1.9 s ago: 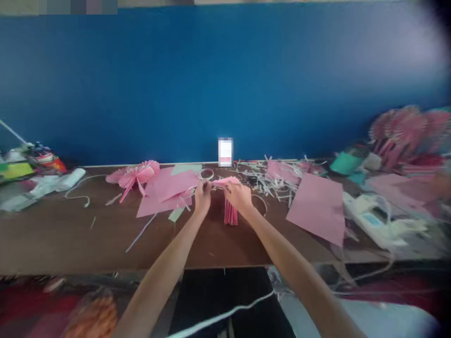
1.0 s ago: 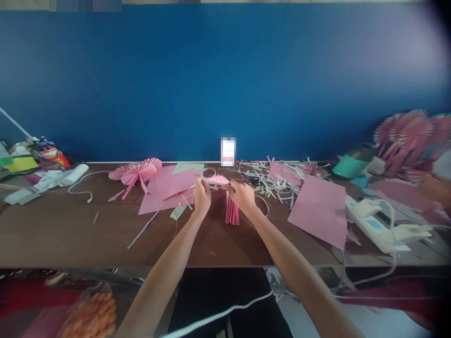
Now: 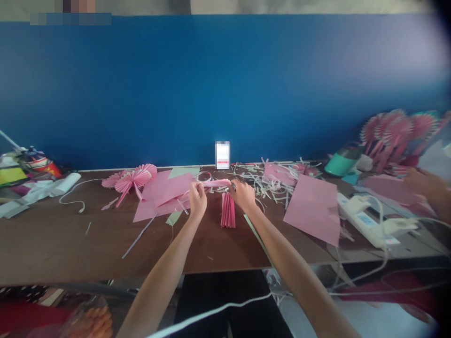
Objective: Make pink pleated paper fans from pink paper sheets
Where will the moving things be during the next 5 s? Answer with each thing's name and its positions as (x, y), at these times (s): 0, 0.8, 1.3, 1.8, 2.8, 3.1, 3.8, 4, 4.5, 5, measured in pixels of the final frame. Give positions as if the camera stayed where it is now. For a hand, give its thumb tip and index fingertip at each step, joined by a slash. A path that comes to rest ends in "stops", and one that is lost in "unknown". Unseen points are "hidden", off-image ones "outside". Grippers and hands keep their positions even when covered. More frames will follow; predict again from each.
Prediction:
pink pleated paper strip: (216, 184) (216, 184) (214, 184) (207, 187) (201, 189) (204, 192) (197, 189) (196, 186) (199, 184) (223, 180)
left hand: (202, 184)/(202, 184) (202, 182)/(203, 183) (204, 182)/(203, 178) (213, 185)/(215, 184) (216, 189)/(216, 188) (221, 194)/(219, 189) (214, 188)/(213, 189) (212, 187)/(213, 187) (215, 188)/(217, 189) (222, 190)/(224, 194)
right hand: (230, 185)/(232, 183) (232, 184)/(232, 176) (229, 188)/(229, 184) (223, 190)/(222, 185) (221, 193)/(222, 192) (223, 194)/(223, 193) (220, 193)/(218, 195) (228, 185)/(223, 183) (240, 182)/(237, 175) (236, 181)/(238, 179)

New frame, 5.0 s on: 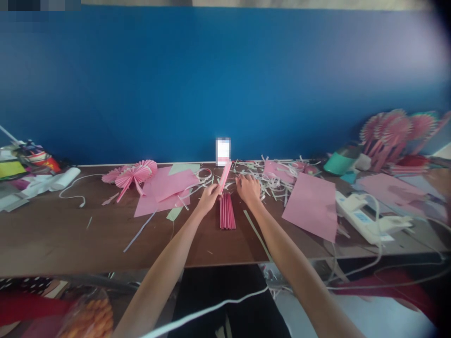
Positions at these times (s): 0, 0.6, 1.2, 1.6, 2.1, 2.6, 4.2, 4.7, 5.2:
pink pleated paper strip: (224, 177) (233, 184) (234, 187) (236, 184) (231, 184) (228, 183) (213, 195) (217, 200) (217, 203)
left hand: (222, 187)/(224, 191) (229, 194)/(229, 199) (231, 196)/(228, 202) (223, 188)/(226, 197) (225, 190)/(222, 188) (221, 187)/(219, 187) (210, 181)/(216, 183) (215, 183)/(220, 185) (218, 185)/(221, 194)
right hand: (237, 179)/(238, 176) (238, 175)/(234, 176) (245, 172)/(239, 177) (251, 172)/(245, 173) (241, 173)/(237, 173) (242, 174)/(242, 171) (222, 185)/(219, 182) stops

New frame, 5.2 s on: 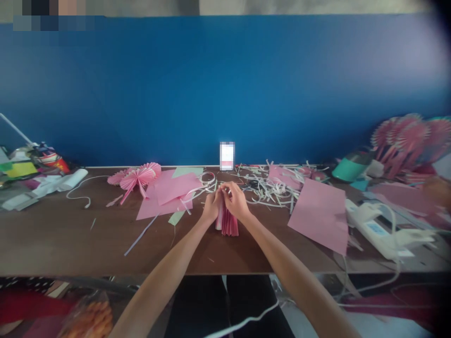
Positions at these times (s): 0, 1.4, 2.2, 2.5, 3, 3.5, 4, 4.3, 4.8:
pink pleated paper strip: (220, 208) (219, 209) (219, 209) (219, 207) (221, 207) (223, 209) (215, 214) stops
left hand: (221, 189)/(224, 199) (219, 190)/(219, 201) (219, 190)/(222, 200) (218, 189)/(223, 193) (213, 186)/(214, 195) (217, 188)/(216, 197) (214, 192)/(214, 199) stops

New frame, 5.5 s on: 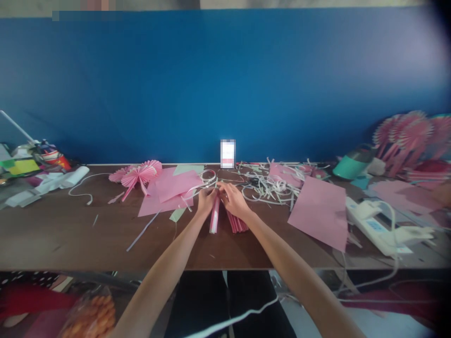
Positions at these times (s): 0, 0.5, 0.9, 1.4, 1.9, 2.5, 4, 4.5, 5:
pink pleated paper strip: (214, 211) (225, 206) (228, 205) (222, 197) stops
left hand: (218, 190)/(217, 198) (218, 186)/(218, 193) (219, 187)/(218, 194) (221, 187)/(221, 191) (218, 185)/(218, 188) (219, 187)/(221, 188) (221, 188)/(224, 192) stops

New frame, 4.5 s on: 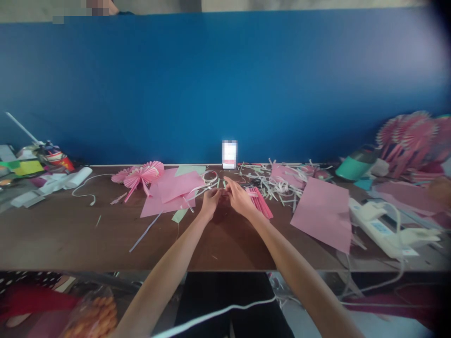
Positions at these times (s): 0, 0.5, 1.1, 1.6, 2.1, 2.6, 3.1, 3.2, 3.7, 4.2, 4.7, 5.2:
pink pleated paper strip: (223, 196) (223, 197) (225, 196) (226, 189) (203, 178) (215, 183) (216, 181) (216, 182) (214, 186) (214, 188) (221, 187) (230, 188)
pink pleated paper strip: (260, 204) (260, 204) (260, 204) (260, 204) (260, 204) (260, 204) (260, 204) (260, 204) (259, 204) (264, 211) (233, 199) (235, 199)
left hand: (223, 188)/(226, 193) (223, 189)/(227, 193) (223, 188)/(226, 194) (218, 186)/(219, 190) (188, 186)/(193, 187) (201, 183)/(204, 186) (209, 182)/(213, 183) (214, 184)/(217, 183) (215, 185)/(217, 187) (214, 186)/(220, 187) (224, 190)/(225, 186) (237, 196)/(234, 190)
right hand: (231, 192)/(224, 178) (230, 191)/(224, 178) (233, 193)/(223, 180) (239, 188)/(229, 181) (264, 183)/(257, 175) (254, 179)/(249, 174) (229, 186)/(230, 195) (228, 187)/(229, 196) (251, 193)/(260, 189) (255, 196)/(256, 195) (235, 187)/(237, 188) (236, 187)/(240, 183)

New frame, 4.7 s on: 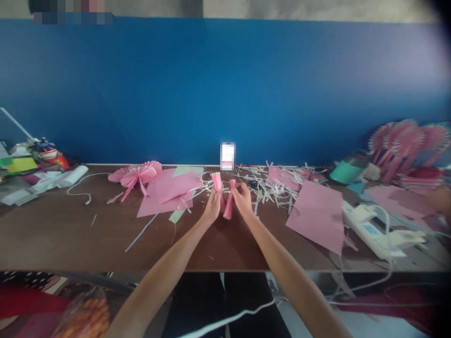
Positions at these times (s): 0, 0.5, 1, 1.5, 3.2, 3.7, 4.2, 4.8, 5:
pink pleated paper strip: (218, 189) (226, 189) (226, 189) (228, 190) (226, 193) stops
pink pleated paper strip: (230, 200) (231, 200) (232, 195) (236, 191) (232, 194) stops
left hand: (221, 191)/(222, 187) (234, 198)/(231, 192) (228, 199)/(229, 195) (233, 198)/(231, 195) unknown
right hand: (232, 189)/(234, 190) (233, 188)/(236, 185) (238, 184)/(236, 185) (238, 185)/(242, 181) (232, 189)/(237, 181) stops

